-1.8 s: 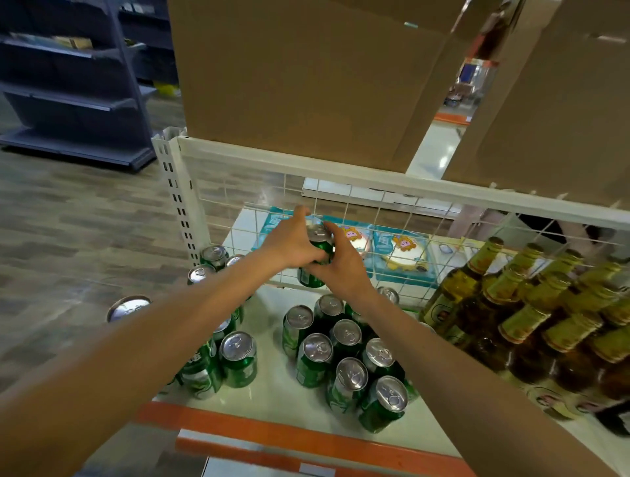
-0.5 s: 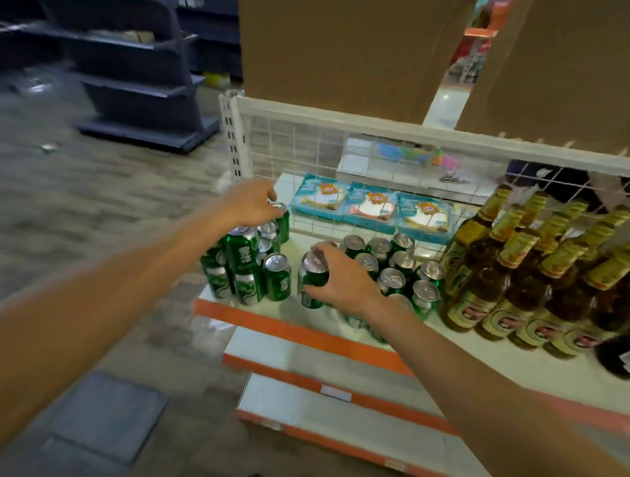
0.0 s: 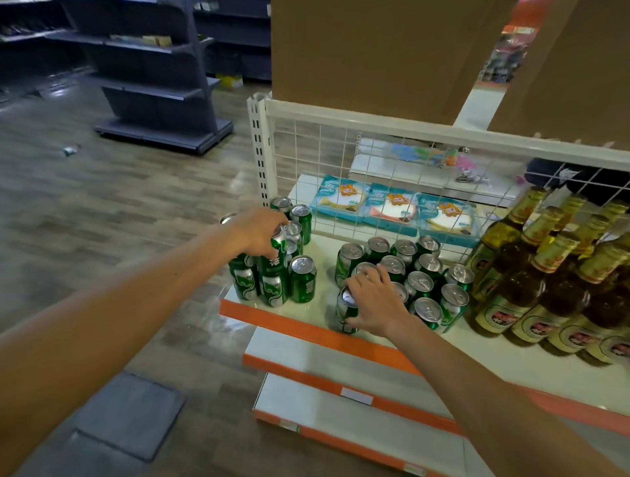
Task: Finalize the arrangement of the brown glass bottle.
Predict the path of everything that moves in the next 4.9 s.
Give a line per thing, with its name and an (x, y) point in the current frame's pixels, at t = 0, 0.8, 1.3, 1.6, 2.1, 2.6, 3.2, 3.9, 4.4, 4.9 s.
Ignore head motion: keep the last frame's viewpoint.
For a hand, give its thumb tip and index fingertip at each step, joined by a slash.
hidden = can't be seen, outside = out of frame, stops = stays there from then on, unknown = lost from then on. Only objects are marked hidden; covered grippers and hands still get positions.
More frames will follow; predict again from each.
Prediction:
green can: (348, 310) (362, 321) stops
green can: (274, 250) (335, 266) (329, 296) (332, 297) (334, 297) (334, 295) (335, 294) (343, 292) stops
green can: (234, 241) (234, 241) (241, 248) (242, 244) (313, 269) (311, 306) (310, 302) stops
left hand: (276, 256)/(286, 219) (343, 274)/(350, 230) (277, 235)/(278, 198) (242, 245)/(249, 218) (310, 276)/(311, 251) (303, 290)/(315, 277) (300, 293)/(318, 282) (274, 205)/(280, 203) (278, 211)/(285, 208) (280, 210)/(293, 205)
right hand: (346, 320)/(347, 285) (331, 296)/(347, 263) (324, 307)/(336, 272) (332, 307)/(338, 274) (338, 301)/(334, 267) (337, 299)/(337, 270) (342, 297)/(339, 271) (328, 222)/(336, 208) (298, 208)/(311, 201) (297, 211)/(307, 212)

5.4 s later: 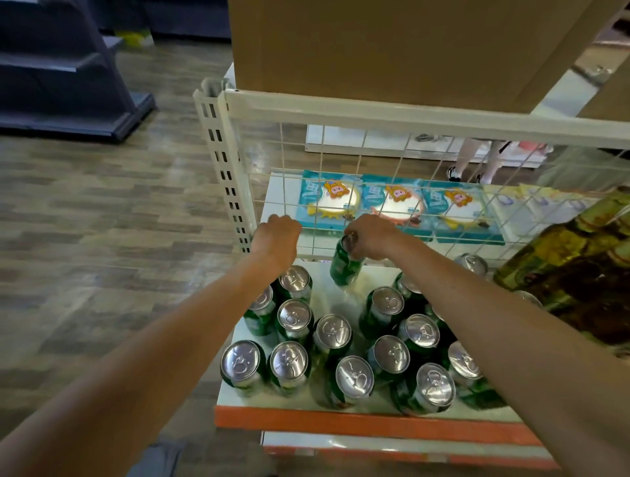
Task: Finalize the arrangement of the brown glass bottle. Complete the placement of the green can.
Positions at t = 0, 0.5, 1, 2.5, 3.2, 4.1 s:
green can: (276, 254) (277, 252) (276, 247) (276, 247) (278, 250) (322, 257)
left hand: (282, 239)/(293, 229) (261, 242)/(266, 233) (261, 237)/(266, 236) (260, 241)/(262, 238) (278, 246)/(273, 228) (330, 252)/(318, 232)
right hand: (355, 251)/(350, 242) (352, 248)/(348, 240) (341, 255)/(353, 240) (350, 251)/(354, 238) (352, 250)/(353, 233) (352, 244)/(355, 239)

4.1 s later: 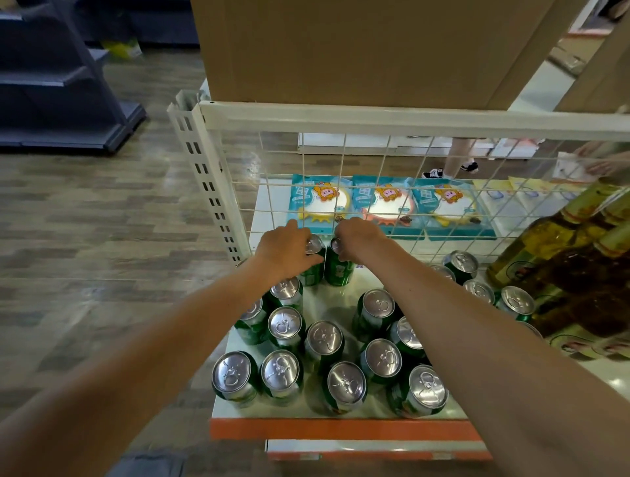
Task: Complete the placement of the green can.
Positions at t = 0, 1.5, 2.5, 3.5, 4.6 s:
green can: (339, 264) (359, 267) (342, 283) stops
green can: (312, 262) (327, 264) (320, 268) (322, 263) (325, 263)
green can: (286, 293) (286, 293) (288, 287) (294, 262) (294, 260)
left hand: (320, 257)/(306, 237) (335, 252)/(320, 247) (282, 298)/(301, 270) (301, 255)/(297, 239) (272, 259)/(272, 237)
right hand: (341, 247)/(344, 242) (359, 246)/(364, 246) (320, 250)/(327, 245) (327, 246)/(335, 242) (333, 239)/(335, 227)

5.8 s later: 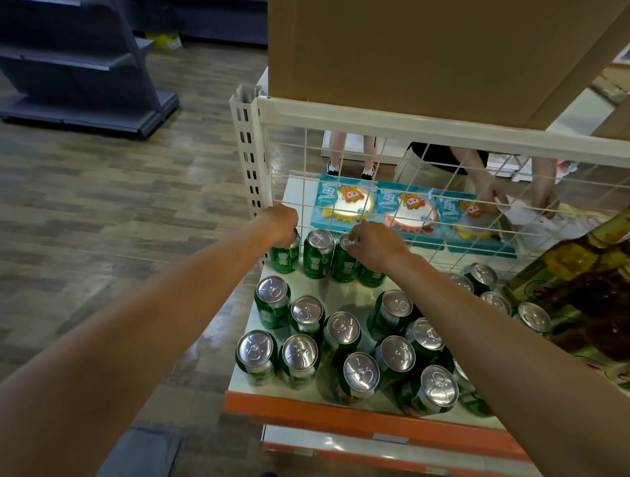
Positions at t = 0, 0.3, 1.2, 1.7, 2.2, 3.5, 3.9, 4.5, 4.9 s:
green can: (345, 260) (344, 259) (347, 260) (333, 270) stops
green can: (285, 253) (287, 254) (287, 255) (290, 252) (289, 252) (289, 240) stops
green can: (273, 301) (273, 301) (273, 301) (273, 301) (273, 301) (273, 303) (275, 301) (286, 277) (288, 274)
left hand: (289, 232)/(286, 232) (295, 238)/(300, 226) (291, 241)/(287, 233) (288, 238)/(296, 233) (287, 236)/(299, 228) (278, 302)/(278, 274) (281, 298)/(273, 279) (302, 254)/(278, 250) (281, 271)/(296, 250)
right hand: (348, 243)/(351, 238) (345, 245)/(347, 238) (353, 248)/(354, 244) (321, 249)/(317, 231) (323, 246)/(317, 227) (321, 248)/(318, 237) (308, 278)/(310, 268) (301, 278)/(307, 266) (304, 277)/(304, 260)

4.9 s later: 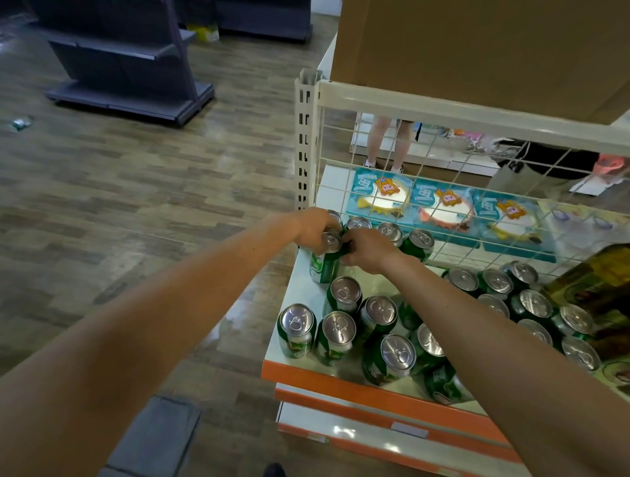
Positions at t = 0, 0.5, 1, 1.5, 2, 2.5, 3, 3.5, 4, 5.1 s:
green can: (344, 296) (344, 296) (344, 296) (344, 296) (341, 296) (351, 272) (349, 264) stops
left hand: (321, 252)/(336, 234) (341, 240)/(315, 240) (300, 238)/(302, 235) (303, 251)/(303, 243) (322, 259)/(326, 230) stops
right hand: (343, 260)/(343, 245) (338, 266)/(342, 250) (325, 255)/(332, 243) (319, 255)/(327, 245) (350, 305)/(338, 273) (359, 271)/(352, 241) (363, 262)/(341, 241) (341, 251)/(367, 245) (349, 254)/(365, 244) (349, 254)/(371, 253)

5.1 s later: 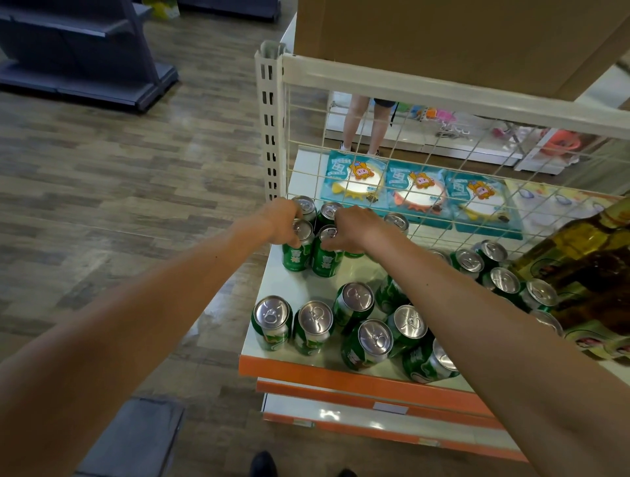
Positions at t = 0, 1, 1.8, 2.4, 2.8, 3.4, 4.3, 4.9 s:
green can: (297, 247) (329, 258) stops
green can: (352, 305) (364, 278) (361, 258) stops
green can: (391, 294) (391, 294) (391, 294) (391, 294) (391, 294) (391, 294) (396, 268) (392, 263)
left hand: (300, 244)/(297, 217) (341, 248)/(348, 237) (331, 246)/(337, 227) (333, 246)/(341, 228) (334, 243)/(337, 231) (334, 245)/(338, 230) (370, 251)/(368, 240) (368, 252)/(366, 237)
right hand: (324, 242)/(346, 239) (370, 274)/(381, 264) (354, 249)/(372, 232) (357, 258)/(371, 233) (359, 252)/(371, 234) (369, 248)/(359, 234) (415, 262)/(395, 247) (402, 259)/(388, 231)

